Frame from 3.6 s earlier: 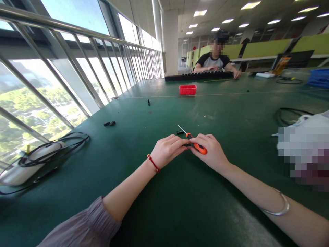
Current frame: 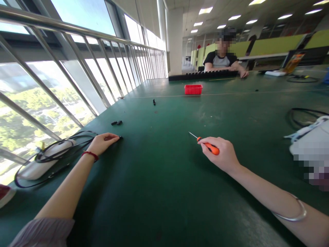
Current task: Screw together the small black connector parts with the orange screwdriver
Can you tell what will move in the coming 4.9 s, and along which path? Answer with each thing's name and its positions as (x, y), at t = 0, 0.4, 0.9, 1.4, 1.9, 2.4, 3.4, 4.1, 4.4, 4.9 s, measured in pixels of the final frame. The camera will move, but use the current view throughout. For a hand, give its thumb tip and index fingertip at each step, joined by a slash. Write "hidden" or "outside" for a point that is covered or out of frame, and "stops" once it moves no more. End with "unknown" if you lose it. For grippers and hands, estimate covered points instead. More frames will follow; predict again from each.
orange and black screwdriver: (206, 144) (200, 143) (202, 145) (215, 167) (241, 154) (240, 163) (235, 164) (234, 169) stops
small black connector part: (120, 139) (119, 138) (118, 141) (187, 153) (193, 163) (193, 157) stops
left hand: (122, 139)/(118, 138) (121, 138)/(118, 140) (123, 143)/(123, 142) (189, 154)/(190, 151) (195, 164)/(196, 158) (196, 159)/(198, 158) (195, 161)/(195, 156) (197, 160)/(198, 159) stops
right hand: (202, 145)/(198, 145) (199, 149)/(195, 141) (202, 152)/(198, 147) (209, 169)/(208, 165) (248, 145)/(248, 151) (244, 150)/(244, 158) (232, 162)/(236, 159) (229, 162)/(235, 164) stops

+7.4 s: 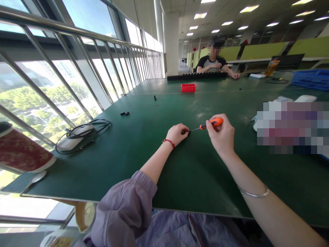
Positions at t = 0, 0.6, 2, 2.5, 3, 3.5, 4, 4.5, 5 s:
orange and black screwdriver: (207, 126) (207, 125) (193, 108) (193, 105) (195, 106) stops
small black connector part: (186, 132) (186, 131) (184, 127) stops
left hand: (187, 133)/(189, 133) (187, 133)/(189, 133) (185, 128)/(188, 127) (187, 127)/(188, 126) stops
right hand: (207, 122)/(211, 123) (207, 122)/(211, 123) (190, 99)/(195, 103) (190, 95)/(194, 101) (191, 98)/(193, 100) (190, 97)/(194, 102) (191, 101)/(193, 101) stops

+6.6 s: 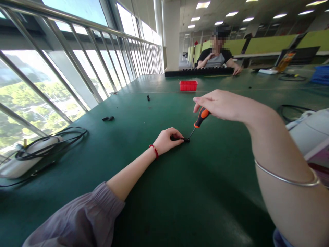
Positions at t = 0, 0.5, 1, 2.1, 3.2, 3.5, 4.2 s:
right hand: (193, 102)/(196, 111) (192, 107)/(193, 108) (190, 107)/(195, 114) (192, 110)/(195, 111) (191, 107)/(194, 112) (192, 106)/(194, 112) (192, 110)/(194, 108)

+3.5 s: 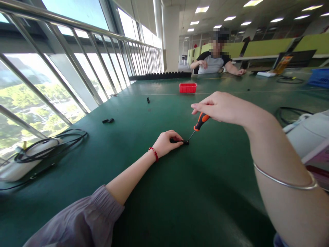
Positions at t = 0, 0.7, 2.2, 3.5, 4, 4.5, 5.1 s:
orange and black screwdriver: (200, 123) (199, 122) (201, 121) (194, 121) (194, 117) stops
small black connector part: (181, 141) (181, 141) (174, 136) (182, 138) (180, 137) stops
left hand: (182, 143)/(182, 143) (182, 143)/(183, 142) (177, 138)/(173, 139) (184, 138)/(185, 139) stops
right hand: (191, 109)/(194, 115) (192, 113)/(194, 110) (196, 110)/(201, 116) (188, 115)/(194, 117) (190, 108)/(194, 111) stops

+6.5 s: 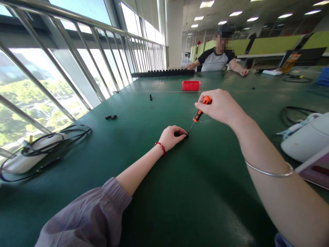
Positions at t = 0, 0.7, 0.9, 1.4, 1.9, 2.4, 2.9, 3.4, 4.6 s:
right hand: (196, 106)/(200, 109) (196, 108)/(198, 104) (196, 100)/(200, 107) (194, 105)/(195, 103) (194, 103)/(198, 109) (194, 106)/(197, 105) (194, 104)/(197, 108) (192, 104)/(196, 109) (192, 102)/(195, 111)

